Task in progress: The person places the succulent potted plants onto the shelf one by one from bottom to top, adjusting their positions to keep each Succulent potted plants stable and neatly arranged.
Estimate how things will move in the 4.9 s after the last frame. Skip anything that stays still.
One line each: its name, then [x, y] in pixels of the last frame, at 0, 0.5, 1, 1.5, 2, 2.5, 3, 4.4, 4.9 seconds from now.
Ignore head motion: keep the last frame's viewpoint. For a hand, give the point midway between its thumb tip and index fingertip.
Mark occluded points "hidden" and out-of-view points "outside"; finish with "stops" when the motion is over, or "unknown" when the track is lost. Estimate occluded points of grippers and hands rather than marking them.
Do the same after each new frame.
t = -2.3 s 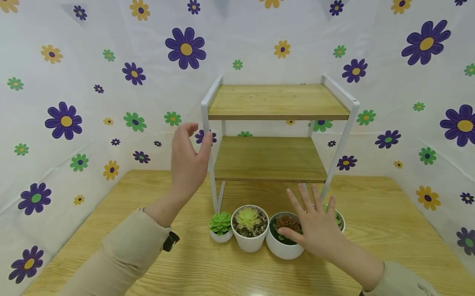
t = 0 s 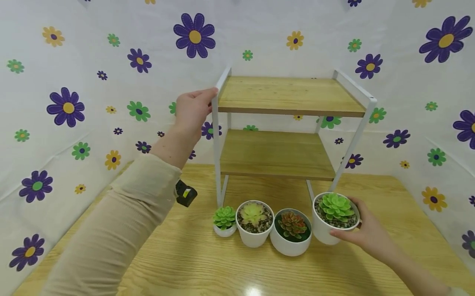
green succulent in tall white pot: [334, 218] [331, 208] [304, 188] [277, 169] [264, 161] [261, 158] [257, 154] [251, 146] [251, 146]
right hand: [324, 209] [321, 199] [297, 180] [272, 161] [260, 153] [257, 149] [252, 145] [258, 149] [280, 197]

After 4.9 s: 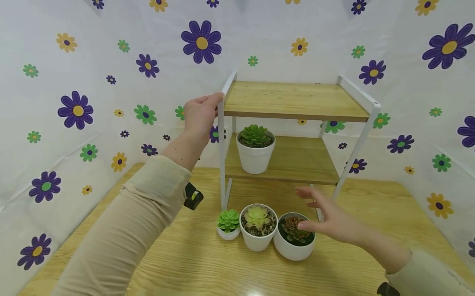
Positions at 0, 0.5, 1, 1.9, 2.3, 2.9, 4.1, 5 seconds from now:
reddish succulent in round white pot: [295, 236] [295, 236] [294, 235] [295, 235] [297, 236] [304, 232] [315, 222] [317, 199]
right hand: [284, 200] [291, 227] [286, 224] [287, 224] [290, 225] [297, 221] [306, 213] [309, 193]

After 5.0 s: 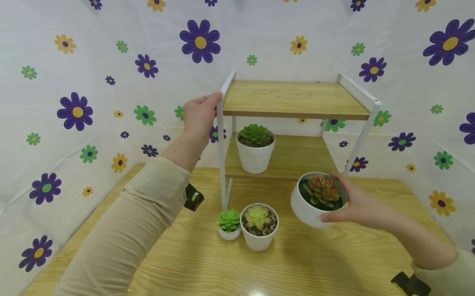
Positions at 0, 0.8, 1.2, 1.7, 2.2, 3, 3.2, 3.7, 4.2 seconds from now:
reddish succulent in round white pot: [318, 198] [316, 172] [313, 171] [311, 169] [310, 168] [307, 164] [307, 164] stops
right hand: [310, 192] [308, 167] [305, 164] [303, 162] [301, 162] [300, 156] [300, 156] stops

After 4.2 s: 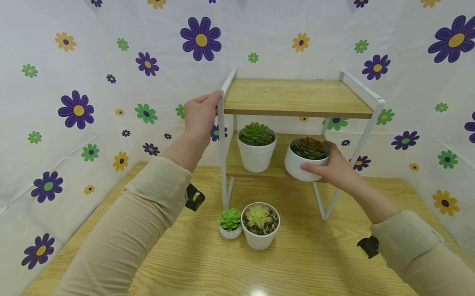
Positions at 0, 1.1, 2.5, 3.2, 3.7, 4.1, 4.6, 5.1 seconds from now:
right hand: [300, 152] [305, 149] [284, 196] [265, 214] [256, 216] [255, 216] [253, 216] [257, 218]

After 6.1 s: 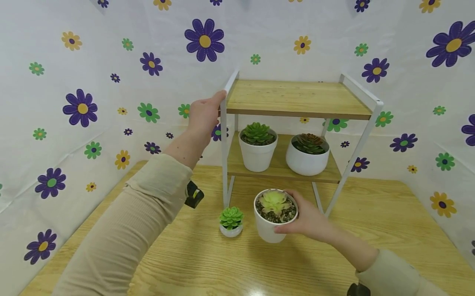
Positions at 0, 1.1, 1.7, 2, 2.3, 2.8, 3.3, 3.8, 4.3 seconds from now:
yellow-green succulent in tall white pot: [275, 215] [286, 201] [289, 182] [287, 179] [288, 174] [291, 156] [294, 128] [293, 102] [286, 81]
right hand: [268, 205] [278, 190] [282, 169] [280, 165] [280, 160] [283, 143] [288, 113] [284, 90] [279, 70]

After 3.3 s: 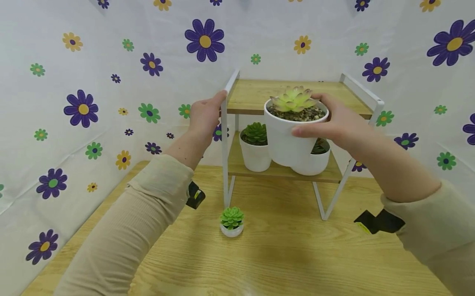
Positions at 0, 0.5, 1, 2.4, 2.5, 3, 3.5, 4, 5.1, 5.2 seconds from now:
yellow-green succulent in tall white pot: [295, 127] [293, 101] [286, 81] [275, 79] [275, 79] [272, 77] [271, 74] stops
right hand: [288, 113] [284, 90] [279, 70] [268, 68] [268, 68] [266, 68] [265, 64] [263, 64] [276, 163] [268, 177]

